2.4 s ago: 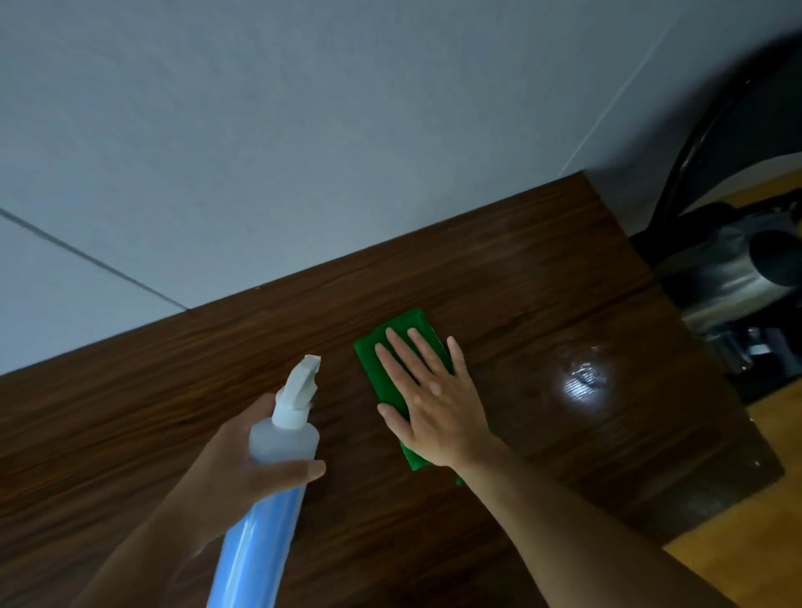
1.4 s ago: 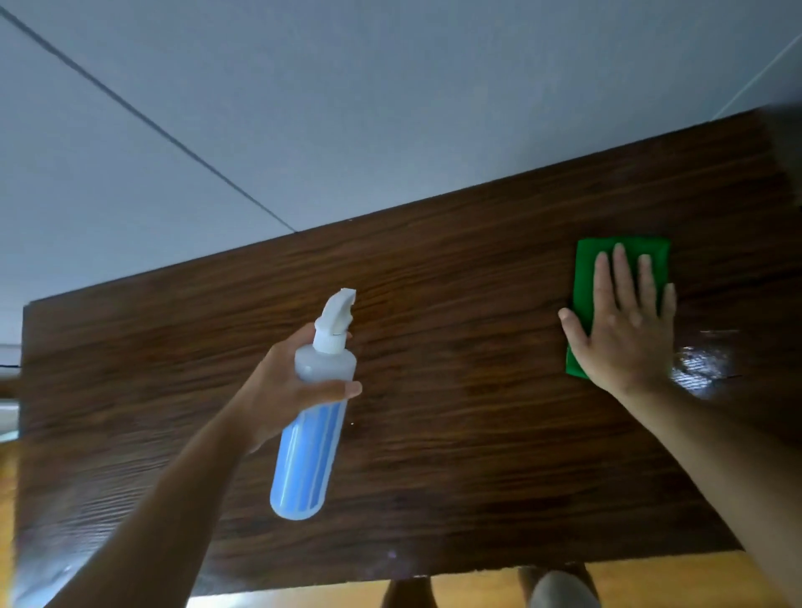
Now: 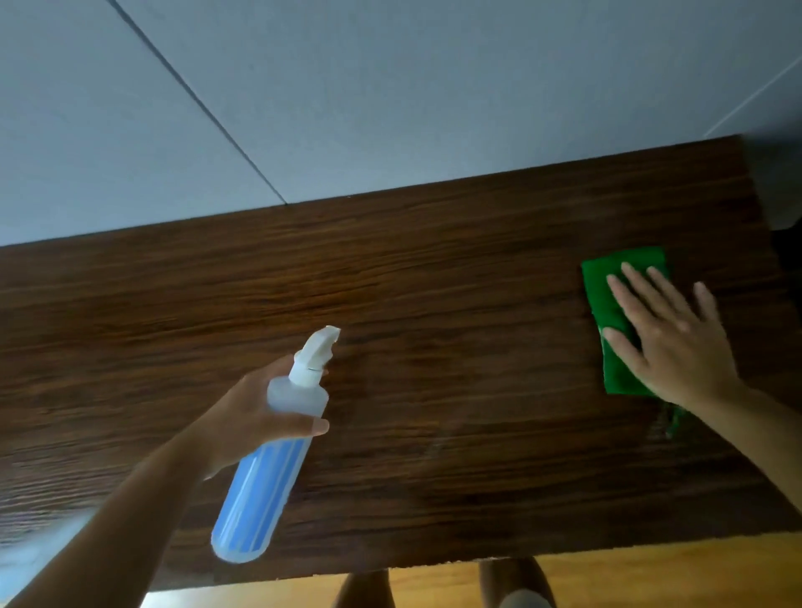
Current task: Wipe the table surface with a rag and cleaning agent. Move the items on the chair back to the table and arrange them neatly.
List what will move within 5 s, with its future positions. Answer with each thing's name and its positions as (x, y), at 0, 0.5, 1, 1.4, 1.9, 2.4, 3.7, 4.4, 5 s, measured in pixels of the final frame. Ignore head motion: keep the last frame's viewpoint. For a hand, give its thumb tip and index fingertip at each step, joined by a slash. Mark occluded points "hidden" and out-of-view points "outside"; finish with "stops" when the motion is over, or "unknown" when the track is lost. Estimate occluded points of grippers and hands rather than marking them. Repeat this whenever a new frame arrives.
spray bottle of blue cleaner: (276, 451) (482, 313) (689, 161) (730, 127) (666, 153) (654, 124) stops
green rag: (629, 320) (695, 290) (702, 244) (702, 230) (703, 224) (684, 192) (691, 177) stops
left hand: (333, 436)/(331, 379) (495, 332)/(501, 263) (711, 228)/(632, 132) (741, 178)/(692, 86) (662, 214)/(642, 157) (666, 180)/(618, 129) (670, 223)/(593, 171) outside/(796, 326) outside
right hand: (608, 325)/(616, 279) (679, 280)/(700, 244) (697, 235)/(712, 188) (663, 232)/(684, 195) (667, 240)/(664, 211) (711, 230)/(706, 194) (661, 228)/(684, 180) outside outside

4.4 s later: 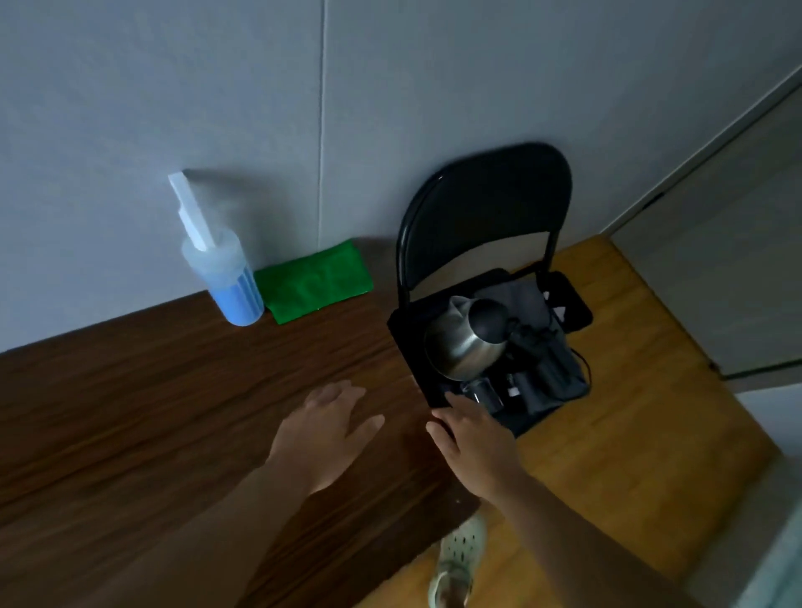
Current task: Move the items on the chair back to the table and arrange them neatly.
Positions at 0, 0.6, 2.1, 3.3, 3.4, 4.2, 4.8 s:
black tray: (489, 364) (489, 364) (498, 362) (401, 432) (364, 455) (96, 568) outside
steel electric kettle: (469, 336) (469, 336) (467, 345) (327, 409) (275, 437) outside outside
black hair dryer: (546, 360) (546, 360) (545, 377) (485, 442) (449, 465) (174, 591) outside
grey drawstring pouch: (526, 323) (526, 323) (534, 332) (470, 370) (429, 395) (81, 535) outside
clear drinking glass: (481, 395) (481, 395) (482, 407) (370, 525) (326, 560) outside outside
left hand: (382, 412)/(367, 382) (508, 402)/(491, 383) (444, 417)/(438, 400) (302, 567)/(294, 523) outside/(245, 563) outside outside
right hand: (427, 419)/(432, 410) (603, 351)/(594, 357) (561, 357)/(556, 350) (521, 404)/(503, 391) (488, 425)/(469, 414) (291, 506)/(249, 479) outside/(63, 580)

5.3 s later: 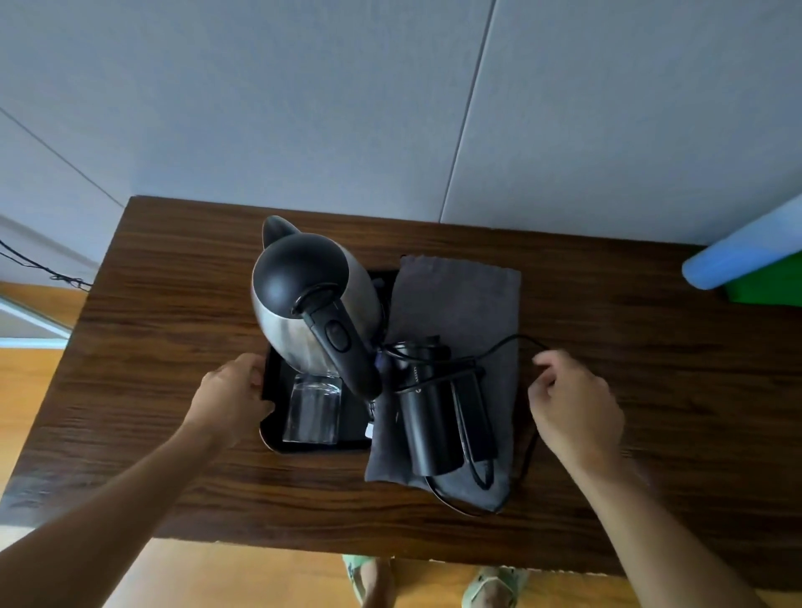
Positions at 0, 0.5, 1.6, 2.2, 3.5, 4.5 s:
black hair dryer: (439, 407) (435, 385) (763, 427) (747, 410) stops
grey drawstring pouch: (451, 351) (451, 351) (451, 351) (652, 397) (649, 378) (649, 378)
clear drinking glass: (313, 410) (313, 410) (313, 410) (313, 410) (313, 410) (329, 449)
clear drinking glass: hidden hidden hidden (481, 399) (481, 399) (493, 417)
small glass fragrance bottle: hidden hidden hidden (512, 352) (569, 358) (577, 361)
left hand: (267, 408)/(274, 373) (375, 433)/(372, 418) (485, 452)/(491, 455) (531, 446)/(528, 428) (410, 446)/(413, 416) (300, 450)/(315, 428)
right hand: (536, 380)/(533, 361) (398, 415)/(459, 327) (713, 425)/outside (613, 471)/(615, 422) (568, 376)/(565, 336) (516, 409)/(492, 373)

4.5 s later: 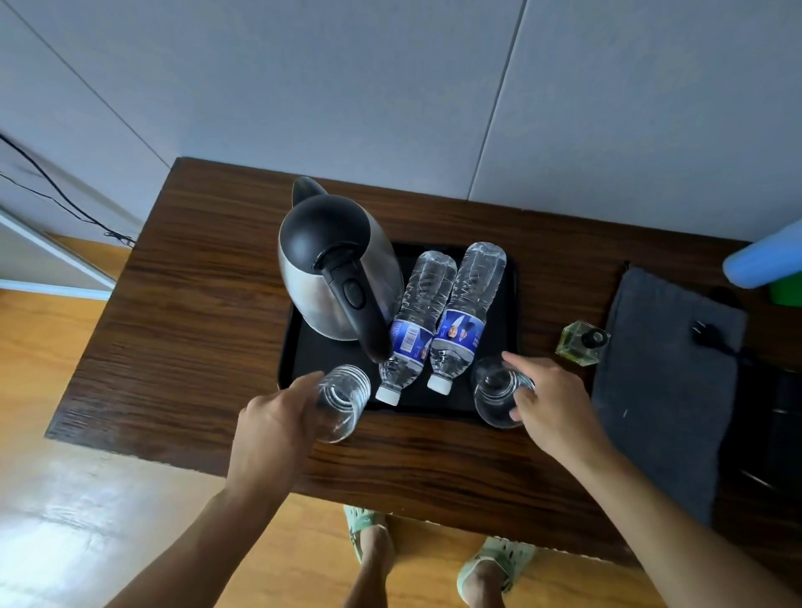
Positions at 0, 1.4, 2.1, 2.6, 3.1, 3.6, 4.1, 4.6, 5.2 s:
water bottle with blue label: (415, 323) (429, 327) (476, 249) (458, 249) (448, 246) (453, 241) (457, 236) stops
water bottle with blue label: (465, 316) (481, 324) (514, 259) (510, 255) (506, 246) (510, 243) (514, 237) stops
clear drinking glass: (338, 402) (443, 455) stops
clear drinking glass: (501, 392) (507, 465) stops
left hand: (310, 397)/(327, 381) (418, 389)/(395, 358) (469, 223)/(483, 184) (468, 308)/(435, 251) (459, 271)/(452, 265) (478, 280)/(451, 256) (471, 278)/(438, 244) (471, 275)/(445, 251) (475, 269)/(447, 244)
right hand: (525, 387)/(505, 350) (492, 341)/(464, 323) (494, 287)/(512, 233) (488, 295)/(519, 249) (477, 290)/(504, 240) (471, 292)/(493, 252) (479, 287)/(500, 239) (481, 285)/(501, 246) (476, 279)/(513, 245)

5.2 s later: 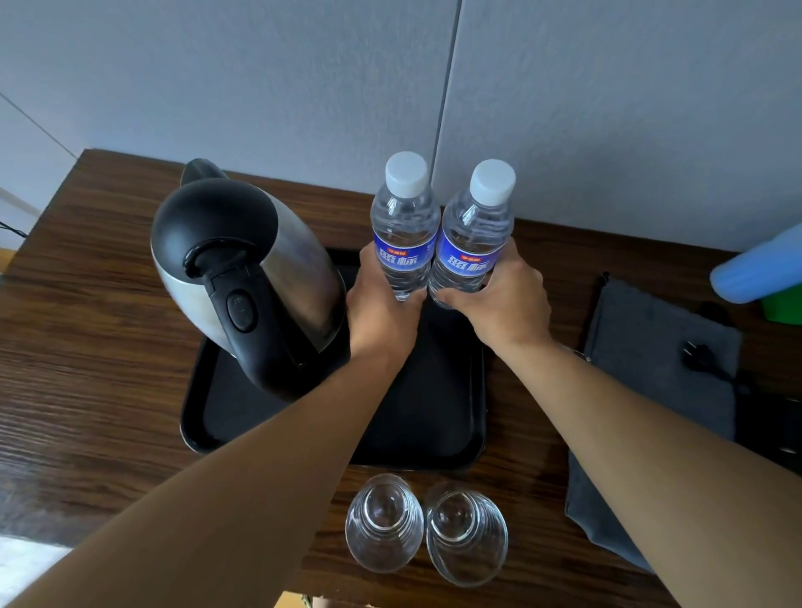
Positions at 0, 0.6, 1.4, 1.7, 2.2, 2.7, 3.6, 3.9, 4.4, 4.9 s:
black tray: (338, 364) (338, 364) (338, 364) (338, 364) (338, 364) (338, 364) (196, 318) (131, 288) (124, 251) (129, 245)
steel electric kettle: (246, 271) (246, 271) (246, 271) (246, 271) (246, 271) (246, 271) (77, 208) outside outside outside
water bottle with blue label: (405, 232) (404, 232) (404, 232) (404, 232) (404, 232) (404, 232) (267, 187) (190, 157) (179, 117) (162, 111)
water bottle with blue label: (474, 236) (472, 238) (472, 238) (472, 238) (472, 238) (472, 238) (323, 197) (246, 164) (235, 123) (223, 123)
clear drinking glass: (383, 523) (383, 523) (403, 478) (401, 358) (393, 317) (392, 317) (267, 274) (202, 246) (192, 209) (175, 204)
clear drinking glass: (465, 534) (465, 534) (479, 490) (467, 367) (457, 325) (456, 326) (333, 287) (270, 259) (261, 224) (245, 224)
left hand: (430, 280)/(397, 250) (426, 361)/(381, 299) (414, 515)/(416, 419) (417, 388)/(393, 320) (412, 340)/(362, 281) (360, 482)/(350, 423) (136, 392)/(155, 374) (48, 349)/(86, 345) (44, 297)/(79, 283) (41, 208)/(28, 212)
right hand: (432, 293)/(475, 252) (458, 358)/(475, 308) (455, 549)/(472, 440) (447, 411)/(469, 328) (446, 358)/(494, 282) (466, 427)/(493, 373) (328, 390)/(360, 333) (265, 358)/(296, 304) (244, 315)/(276, 268) (238, 315)/(270, 271)

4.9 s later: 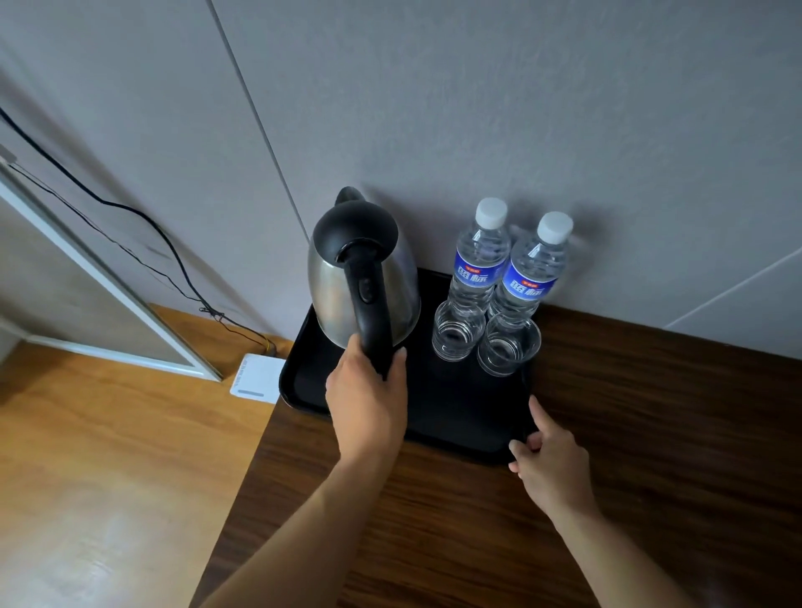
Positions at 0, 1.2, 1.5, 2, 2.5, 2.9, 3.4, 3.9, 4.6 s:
steel electric kettle: (363, 273) (428, 286) (428, 286) (428, 286) (428, 286) (428, 286) hidden hidden hidden
small glass fragrance bottle: outside outside outside (592, 356) (555, 307) (562, 311) stops
left hand: (398, 347)/(382, 348) (447, 456)/(420, 439) (562, 482)/(542, 451) (501, 474)/(506, 462) (507, 470)/(509, 460) (599, 454)/(577, 433) outside outside outside
right hand: (512, 439)/(532, 394) (772, 520)/(783, 485) outside (581, 375)/(590, 347) (560, 325)/(567, 310) (607, 387)/(619, 362) outside outside outside

